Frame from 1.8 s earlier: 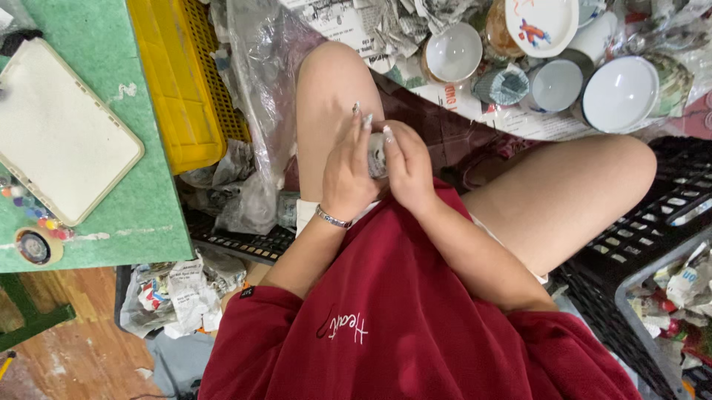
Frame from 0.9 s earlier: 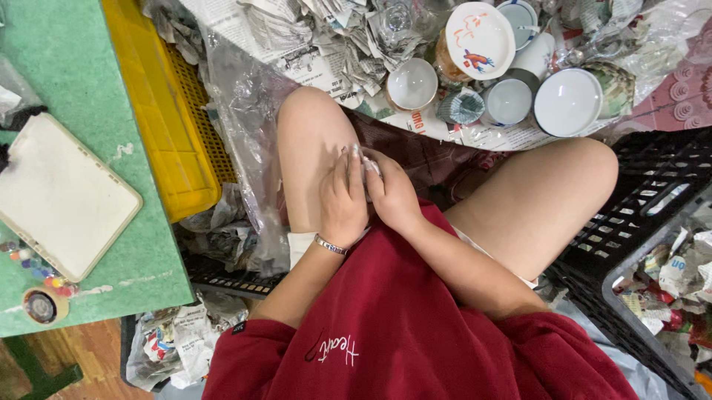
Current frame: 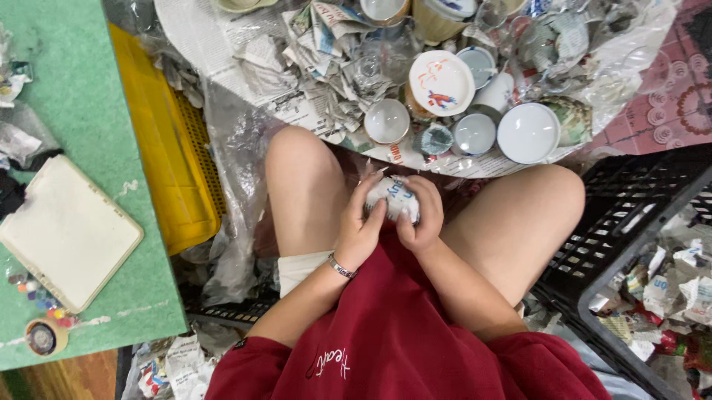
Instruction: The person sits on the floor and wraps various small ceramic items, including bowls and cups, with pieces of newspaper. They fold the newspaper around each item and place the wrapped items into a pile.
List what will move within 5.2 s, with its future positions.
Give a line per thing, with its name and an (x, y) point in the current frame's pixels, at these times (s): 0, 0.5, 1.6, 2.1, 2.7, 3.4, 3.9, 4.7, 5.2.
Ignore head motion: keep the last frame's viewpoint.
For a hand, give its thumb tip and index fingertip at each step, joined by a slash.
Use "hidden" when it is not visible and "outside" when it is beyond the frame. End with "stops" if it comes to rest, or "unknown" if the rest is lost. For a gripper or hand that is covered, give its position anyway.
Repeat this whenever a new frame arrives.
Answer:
small newspaper-wrapped cup: (393, 200) (383, 188) (383, 207) (380, 205) (299, 125) outside outside outside outside
left hand: (383, 200)/(378, 172) (376, 176)/(372, 167) (391, 228)/(379, 168) (391, 232)/(388, 186) (270, 113)/(285, 108) outside outside outside outside
right hand: (401, 209)/(410, 182) (400, 193)/(413, 156) (384, 218)/(389, 175) (386, 222)/(403, 156) (398, 195)/(397, 157) (380, 194)/(386, 157) (376, 189)/(381, 156) (374, 188)/(375, 161) (372, 187)/(374, 160)

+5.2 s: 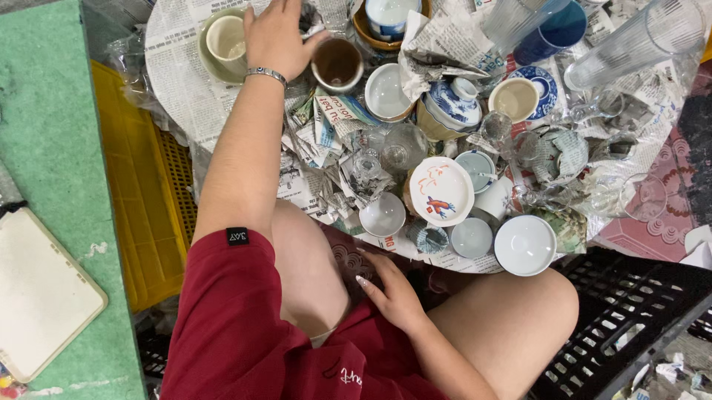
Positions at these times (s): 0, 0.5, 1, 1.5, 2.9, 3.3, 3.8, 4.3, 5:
newspaper sheet with blue picture: (334, 122) (334, 122) (334, 122) (334, 122) (334, 122) (350, 111) (369, 228) (398, 274) (355, 273)
left hand: (318, 29)/outside (317, 22)/outside (312, 36)/(305, 8) (270, 144)/(254, 115) (277, 144)/(238, 114) (344, 112)/(354, 101) (335, 224)/(334, 217) (375, 300)/(378, 286) (347, 289)/(337, 287)
right hand: (361, 283)/(364, 252) (361, 282)/(365, 254) (359, 286)/(363, 257) (362, 295)/(363, 265) (362, 302)/(363, 268) (364, 300)/(364, 267) (410, 293)/(425, 249) (450, 266)/(439, 247) outside/(402, 382)

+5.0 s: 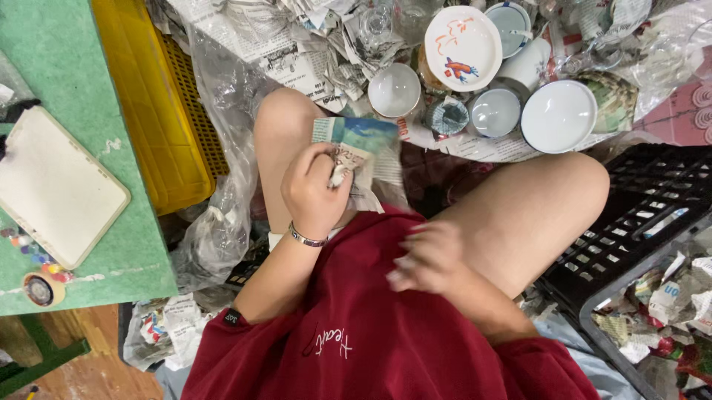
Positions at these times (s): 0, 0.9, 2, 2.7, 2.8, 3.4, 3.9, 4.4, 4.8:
newspaper sheet with blue picture: (358, 158) (361, 165) (365, 166) (318, 176) (321, 174) (335, 176) (309, 170) (309, 170) (299, 157)
small white saucer with red fish design: (463, 48) (463, 48) (463, 48) (463, 48) (463, 48) (463, 48) (472, 37) (451, 56) (258, 192)
left hand: (347, 166)/(335, 163) (299, 156)/(321, 153) (316, 188)/(321, 178) (269, 158)/(247, 148) (304, 172)/(293, 154) (349, 192)/(331, 154) (330, 183)/(337, 161) (346, 196)/(336, 156) (341, 179)/(342, 150)
right hand: (383, 280)/(400, 259) (422, 162)/(414, 159) (409, 179)/(415, 161) (400, 172)/(398, 158) (403, 169)/(401, 157) (442, 164)/(451, 154) (465, 81)/(474, 40) (465, 105)/(475, 69) (295, 210)/(285, 200)

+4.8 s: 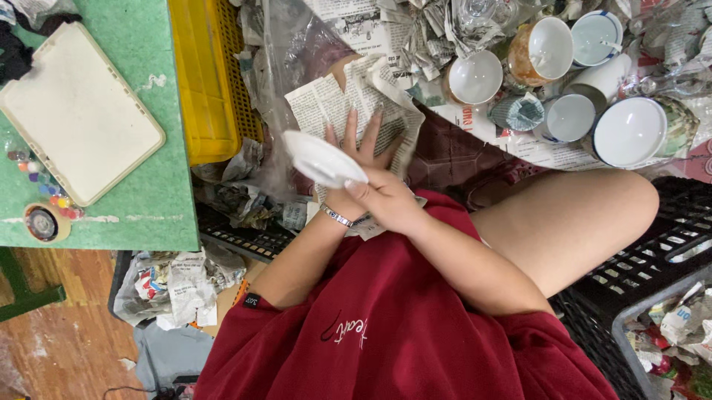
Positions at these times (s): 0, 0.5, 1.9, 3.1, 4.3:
newspaper sheet with blue picture: (354, 136) (358, 149) (369, 155) (361, 154) (356, 175)
small white saucer with red fish design: (324, 160) (385, 154) (370, 157) (366, 146) hidden
left hand: (392, 165)/(402, 136) (375, 176)/(356, 147) (351, 158)/(350, 131) (359, 159)/(354, 122) (408, 148)/(429, 83)
right hand: (351, 186)/(338, 175) (394, 181)/(380, 160) (405, 182)/(442, 136) (416, 200)/(404, 176) (374, 162)/(397, 129)

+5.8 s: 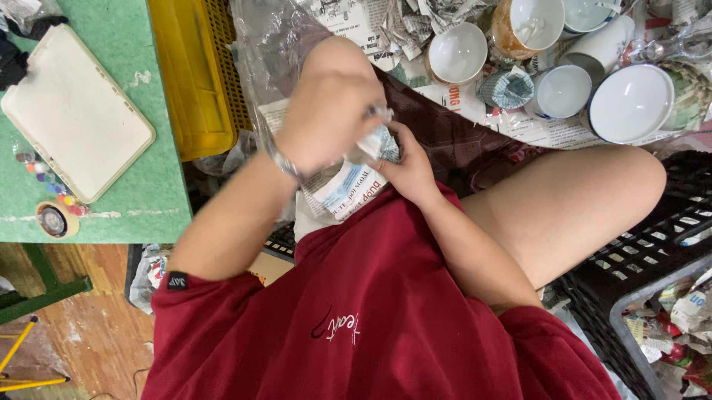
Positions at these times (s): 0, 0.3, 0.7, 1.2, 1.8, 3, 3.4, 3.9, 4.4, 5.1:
newspaper sheet with blue picture: (347, 172) (347, 152) (342, 158) (365, 151) (418, 125) (415, 162) (400, 194) (384, 195) (422, 159) (426, 161)
left hand: (377, 118)/(376, 108) (372, 183)/(377, 166) (372, 195)/(373, 168) (378, 210)/(391, 190) (416, 163)/(409, 133) (397, 179)/(399, 177) (390, 182)/(397, 174) (365, 161)/(382, 164) (374, 145)/(372, 123) (404, 156)/(413, 127)
right hand: (370, 162)/(385, 124) (381, 160)/(383, 129) (389, 159)/(384, 139) (404, 140)/(412, 142) (445, 137)/(443, 137) (452, 158)/(440, 120) (412, 189)/(392, 161) (396, 220)/(376, 168) (435, 179)/(425, 148) (448, 159)/(431, 142)

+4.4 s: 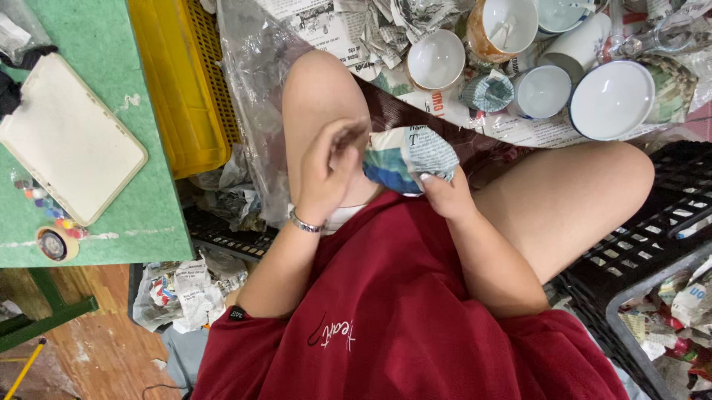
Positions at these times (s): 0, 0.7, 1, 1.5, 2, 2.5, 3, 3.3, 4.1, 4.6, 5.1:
newspaper sheet with blue picture: (408, 160) (411, 161) (412, 172) (415, 176) (413, 174) (411, 171) (403, 168) (402, 149) (354, 104) outside outside
left hand: (359, 149)/(357, 128) (387, 158)/(395, 129) (401, 174)/(399, 131) (418, 176)/(412, 141) (418, 177)/(411, 141) (411, 165)/(403, 134) (403, 154)/(393, 122) (402, 140)/(389, 121) (326, 105)/(331, 93) outside outside
right hand: (422, 179)/(411, 149) (434, 158)/(417, 143) (425, 169)/(415, 157) (447, 144)/(427, 134) (450, 140)/(429, 144) (434, 147)/(419, 139) (429, 143)/(414, 142) (436, 131)/(427, 126) (434, 125)/(414, 105) (424, 126)/(414, 111) (414, 138)/(405, 128)

